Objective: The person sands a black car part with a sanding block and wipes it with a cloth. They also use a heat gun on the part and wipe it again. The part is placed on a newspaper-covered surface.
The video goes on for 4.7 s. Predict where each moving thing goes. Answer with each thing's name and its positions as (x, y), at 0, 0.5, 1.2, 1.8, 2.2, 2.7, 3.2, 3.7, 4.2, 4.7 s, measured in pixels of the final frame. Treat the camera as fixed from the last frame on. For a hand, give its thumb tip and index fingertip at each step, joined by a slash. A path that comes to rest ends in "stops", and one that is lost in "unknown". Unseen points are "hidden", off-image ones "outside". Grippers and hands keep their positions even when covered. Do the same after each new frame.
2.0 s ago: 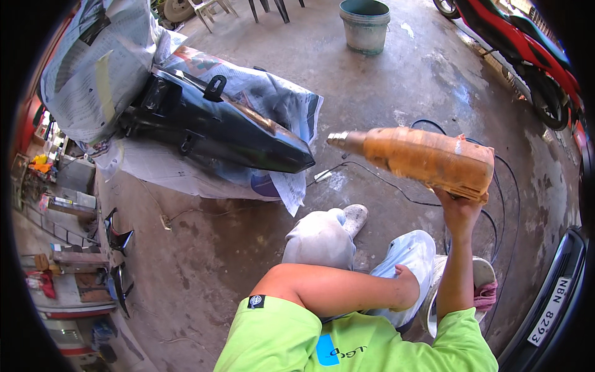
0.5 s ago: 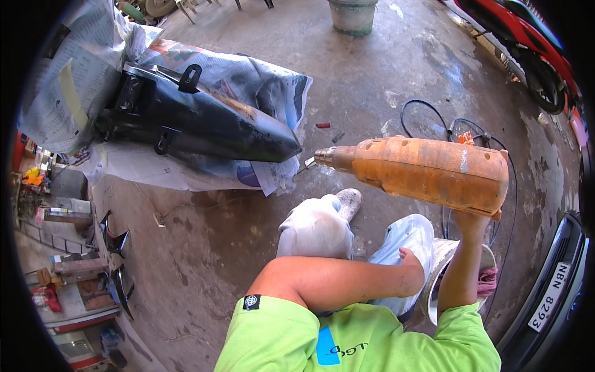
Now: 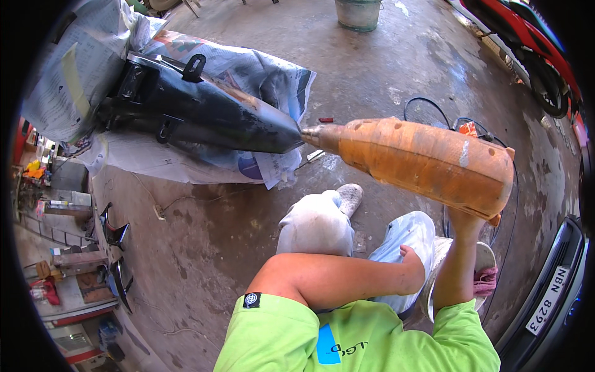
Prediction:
orange heat gun: (423, 165) (415, 166) (402, 119) (361, 68) (356, 61) (321, 46) (285, 46) (284, 44) (239, 66) (232, 141)
left hand: (396, 291)/(404, 276) (396, 291)/(403, 274) (396, 287)/(404, 274) (392, 288)/(405, 273) (395, 283)/(407, 269) (391, 284)/(402, 271) (389, 288)/(401, 274) (388, 284)/(392, 280) stops
right hand: (442, 192)/(468, 171) (462, 186)/(471, 165) (418, 150)/(450, 125) (374, 116)/(406, 99) (372, 105)/(400, 89) (352, 90)/(379, 70) (326, 76)/(348, 49) (320, 86)/(341, 61) (290, 87)/(303, 50) (289, 115)/(289, 72)

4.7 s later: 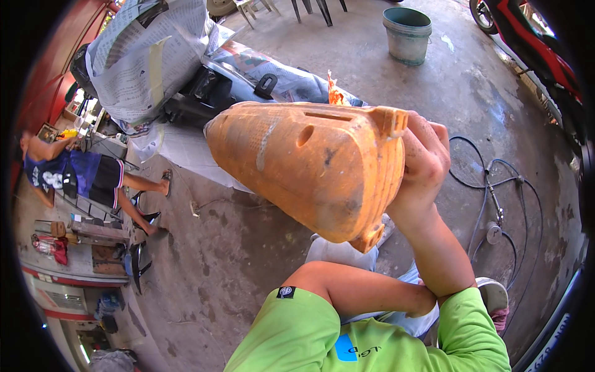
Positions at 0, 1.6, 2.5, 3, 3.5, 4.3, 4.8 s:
orange heat gun: (307, 163) (322, 19) (335, 15) (372, 50) (437, 117) (460, 211) (498, 207)
left hand: (403, 317)/(410, 310) (401, 313)/(411, 300) (420, 310)/(430, 296) (418, 310)/(429, 294) (406, 310)/(417, 300) (318, 230)/(324, 198) (368, 166)/(347, 150)
right hand: (355, 149)/(362, 116) (338, 68)/(365, 49) (359, 58)/(378, 35) (410, 85)/(413, 68) (466, 142)/(473, 122) (456, 242)/(467, 231) (478, 235)/(483, 234)

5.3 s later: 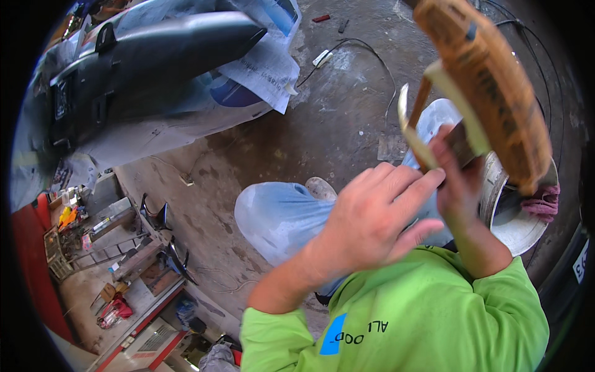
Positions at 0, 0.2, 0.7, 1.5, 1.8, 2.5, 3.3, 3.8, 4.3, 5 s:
orange heat gun: (483, 88) (406, 159) (261, 188) (164, 262) (173, 260) (166, 276) (167, 269) stops
black folded sandpaper: hidden hidden (503, 204) (533, 187) (544, 180) (294, 41) (267, 46) (265, 49) (265, 58) (256, 20)
left hand: (425, 229)/(429, 174) (399, 226)/(376, 179) (264, 227)/(256, 201) (200, 298)/(186, 273) (205, 300)/(197, 280) (204, 305)/(193, 288) (202, 297)/(187, 276) (203, 292)/(185, 268) (202, 288)/(184, 264) (198, 287)/(184, 267)
right hand: (439, 146)/(451, 127) (365, 219)/(371, 192) (513, 191)/(519, 189) (522, 177)/(524, 171) (544, 173)/(541, 166) (272, 10)/(291, 15) (252, 26)/(270, 36) (261, 20)/(269, 37) (253, 36)/(269, 50) (232, 2)/(235, 16)

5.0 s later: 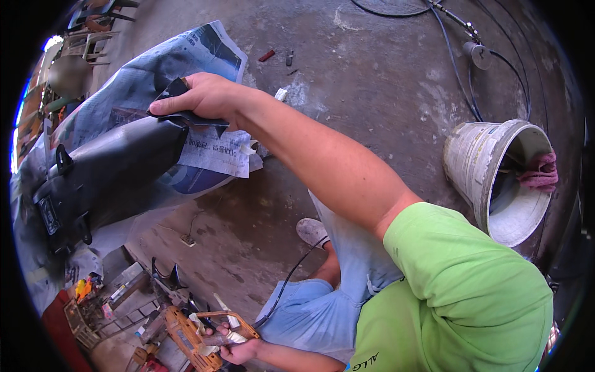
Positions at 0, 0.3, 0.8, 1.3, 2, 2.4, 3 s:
orange heat gun: (189, 337) (191, 338) (192, 339) (209, 325) (224, 334) (222, 333) (220, 338)
black folded sandpaper: (184, 107) (221, 123) (250, 142) (150, 169) (171, 141) (161, 147) (190, 136)
left hand: (220, 347)/(204, 332) (222, 347)/(207, 331) (227, 350)/(209, 334) (244, 351)/(227, 328) (258, 356)/(244, 338) (256, 359)/(239, 336) (258, 365)/(240, 345)
right hand: (151, 105)/(163, 111) (197, 145)/(211, 138) (225, 147)/(238, 133) (180, 157)/(133, 161) (185, 153)/(150, 138) (177, 148)/(145, 132) (207, 147)/(167, 135)

